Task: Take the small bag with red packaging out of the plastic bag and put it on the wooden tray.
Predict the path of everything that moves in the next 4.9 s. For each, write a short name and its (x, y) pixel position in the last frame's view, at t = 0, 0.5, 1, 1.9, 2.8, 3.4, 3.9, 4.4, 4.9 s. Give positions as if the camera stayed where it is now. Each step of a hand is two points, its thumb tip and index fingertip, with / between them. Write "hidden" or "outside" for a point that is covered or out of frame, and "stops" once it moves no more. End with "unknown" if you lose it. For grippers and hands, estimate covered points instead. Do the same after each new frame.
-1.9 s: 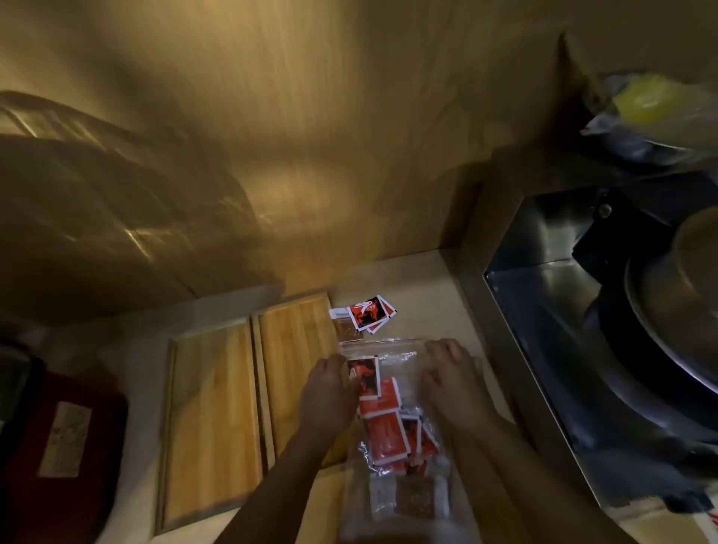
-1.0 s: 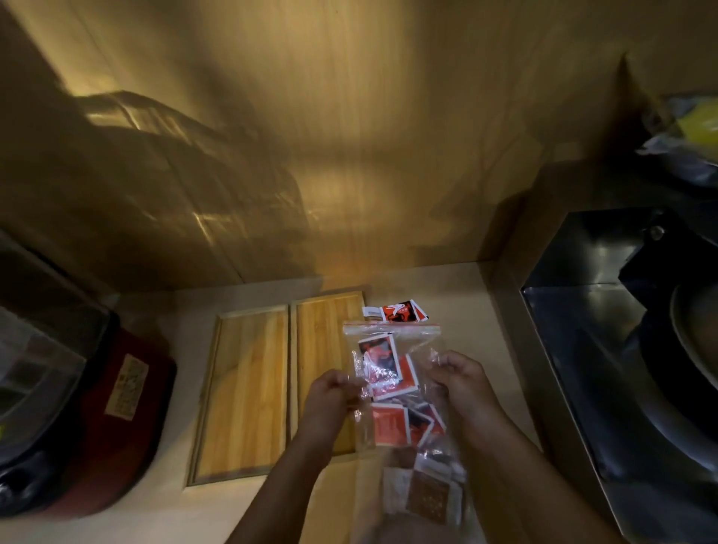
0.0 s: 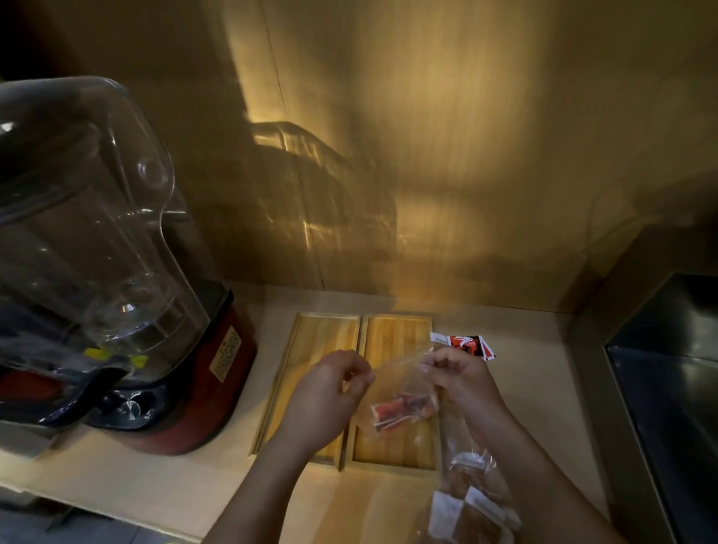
clear zip bag (for red packets): (397, 390) (396, 396) (394, 399) (391, 408) (386, 393) (381, 399) (384, 396) (386, 391) (393, 404)
bunch of red packets: (402, 411) (395, 409) (400, 412) (396, 422) (392, 416) (388, 410) (388, 421) (392, 394) (397, 416)
left hand: (372, 369)/(373, 367) (373, 391)/(384, 396) (382, 377)/(385, 383) (401, 373)/(395, 392) (399, 378)/(396, 403) (381, 410)/(388, 417) (387, 401)/(382, 415) (393, 413)/(383, 430) (394, 412)/(382, 426)
right hand: (418, 368)/(419, 368) (407, 350)/(408, 348) (403, 359)/(402, 361) (390, 395)/(395, 410) (398, 394)/(401, 413) (390, 412)/(392, 421) (384, 409)/(386, 410) (389, 410)/(385, 405) (396, 407)/(418, 423)

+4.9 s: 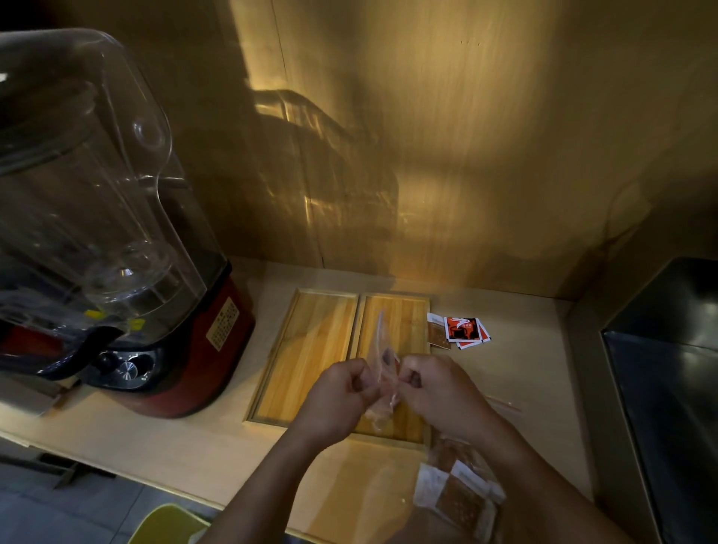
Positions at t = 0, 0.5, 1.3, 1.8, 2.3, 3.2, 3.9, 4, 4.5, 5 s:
clear zip bag (for red packets): (383, 376) (382, 387) (380, 383) (384, 376) (375, 385) (378, 323) (385, 378) (388, 379) (393, 380) (385, 381)
bunch of red packets: (386, 387) (382, 386) (377, 384) (377, 377) (379, 394) (369, 374) (393, 419) stops
left hand: (384, 384)/(371, 395) (371, 383)/(380, 368) (332, 352)/(334, 365) (362, 346)/(341, 329) (358, 351)/(359, 351) (335, 247)/(344, 259) (326, 318)/(333, 326) (332, 319)/(339, 325) (349, 366)/(351, 368) (370, 432)/(369, 430)
right hand: (386, 379)/(406, 394) (379, 389)/(378, 371) (414, 339)/(421, 359) (412, 341)/(431, 369) (389, 329)/(412, 363) (405, 382)/(402, 383) (432, 438)/(435, 448) (435, 438)/(437, 445) (440, 440)/(435, 446) (435, 436)/(432, 441)

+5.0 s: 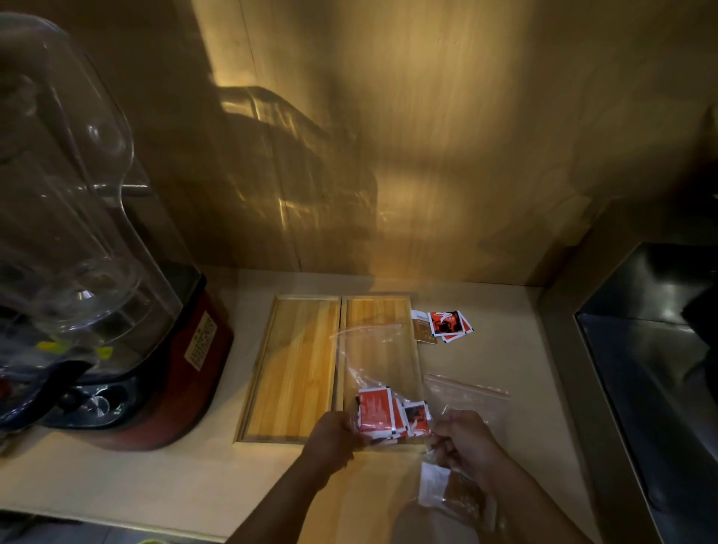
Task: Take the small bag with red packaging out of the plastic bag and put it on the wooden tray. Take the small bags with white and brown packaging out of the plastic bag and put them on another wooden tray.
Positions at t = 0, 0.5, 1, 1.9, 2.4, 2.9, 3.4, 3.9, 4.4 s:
clear zip bag (for red packets): (379, 384) (384, 356) (389, 371) (392, 361) (380, 378) (424, 366) (586, 389) (590, 401) (583, 350)
bunch of red packets: (392, 415) (375, 357) (376, 359) (372, 341) stops
left hand: (370, 436)/(369, 435) (344, 368)/(347, 370) (352, 394)/(355, 418) (348, 398)/(351, 402) (352, 379)/(354, 387) (373, 375)/(371, 380) (459, 391)/(457, 373) (457, 406)/(451, 403) (437, 477)/(433, 482)
right hand: (433, 432)/(432, 437) (412, 378)/(413, 382) (412, 403)/(419, 421) (420, 398)/(428, 402) (403, 379)/(422, 387) (435, 383)/(446, 394) (539, 400)/(544, 411) (544, 448)/(539, 455) (501, 500)/(507, 505)

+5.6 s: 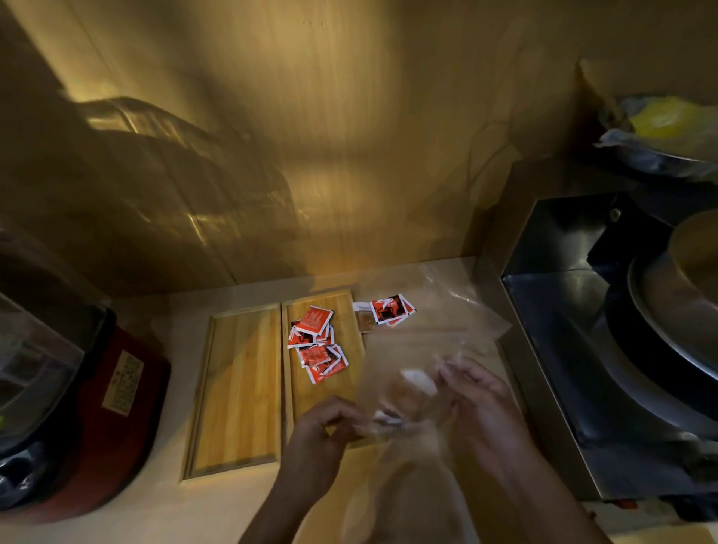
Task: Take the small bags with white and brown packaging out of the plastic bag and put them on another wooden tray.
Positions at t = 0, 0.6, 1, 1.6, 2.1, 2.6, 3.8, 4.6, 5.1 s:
clear zip bag (for white and brown packets): (411, 384) (411, 387) (425, 400) (431, 422) (414, 446) (413, 457) (420, 447) (417, 440) (409, 434)
bunch of white and brown packets: (406, 398) (417, 416) (434, 423) (429, 459) (414, 474) (414, 489) (428, 480) stops
left hand: (360, 427)/(368, 424) (373, 369)/(381, 380) (407, 406)/(420, 417) (434, 423)/(438, 425) (418, 393)/(411, 422) (411, 425)/(412, 429) (414, 423)/(419, 460) (408, 437)/(409, 458) (409, 459)/(404, 458)
right hand: (438, 369)/(433, 358) (432, 371)/(434, 367) (433, 372)/(433, 363) (424, 400)/(438, 421) (393, 441)/(398, 448) (388, 448)/(395, 445) (412, 441)/(414, 464) (414, 448)/(420, 466) (408, 437)/(416, 444)

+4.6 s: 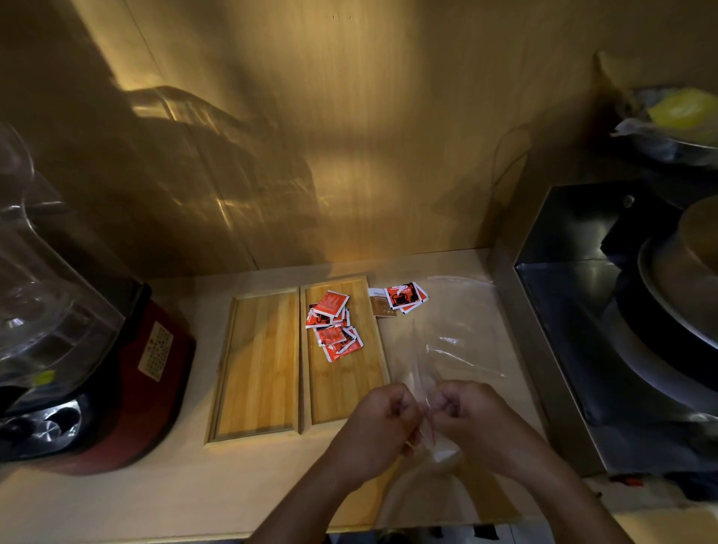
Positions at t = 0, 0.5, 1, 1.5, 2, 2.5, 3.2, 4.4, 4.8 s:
clear zip bag (for white and brown packets): (429, 409) (420, 404) (425, 418) (422, 420) (429, 416) (440, 408) (396, 355) (249, 378) (250, 390)
bunch of white and brown packets: (438, 443) (437, 445) (433, 440) (425, 425) (429, 412) (446, 440) (389, 391) (272, 417) (270, 420)
left hand: (421, 403)/(421, 420) (421, 423)/(417, 421) (413, 406)/(424, 410) (398, 403)/(396, 377) (392, 365)/(386, 375) (436, 410)/(430, 399) (364, 295)/(366, 306) (200, 325)/(209, 327) (209, 366)/(213, 361)
right hand: (426, 414)/(431, 428) (420, 403)/(428, 409) (410, 400)/(421, 413) (435, 415)/(454, 429) (465, 381)/(490, 405) (467, 357)/(471, 390) (428, 400)/(409, 373) (293, 429)/(297, 431) (289, 423)/(288, 427)

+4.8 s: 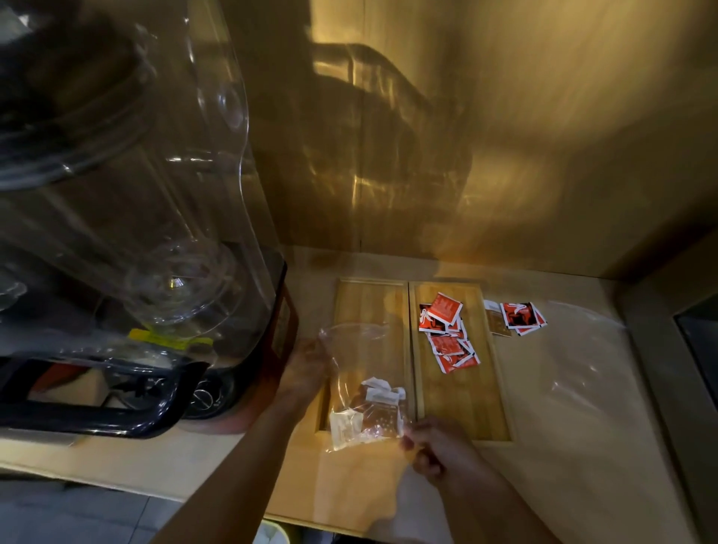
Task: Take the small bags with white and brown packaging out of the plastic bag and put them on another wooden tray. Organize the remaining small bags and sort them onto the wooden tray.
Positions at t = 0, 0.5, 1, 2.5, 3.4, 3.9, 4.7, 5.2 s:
clear zip bag (for white and brown packets): (363, 386) (365, 381) (369, 364) (383, 389) (457, 416) (601, 369) (584, 356) (589, 358)
bunch of white and brown packets: (368, 415) (368, 412) (368, 377) (367, 327) stops
left hand: (329, 354)/(326, 347) (338, 422)/(327, 440) (328, 398)/(339, 404) (336, 374)/(334, 388) (401, 410)/(402, 400) (535, 347)/(561, 345) (558, 364)/(548, 345) (513, 313)/(505, 297)
right hand: (404, 430)/(403, 435) (405, 436)/(406, 440) (402, 403)/(405, 404) (427, 360)/(431, 404) (478, 413)/(487, 420) (641, 379)/(642, 373) (607, 381)/(604, 374) (555, 311)/(543, 301)

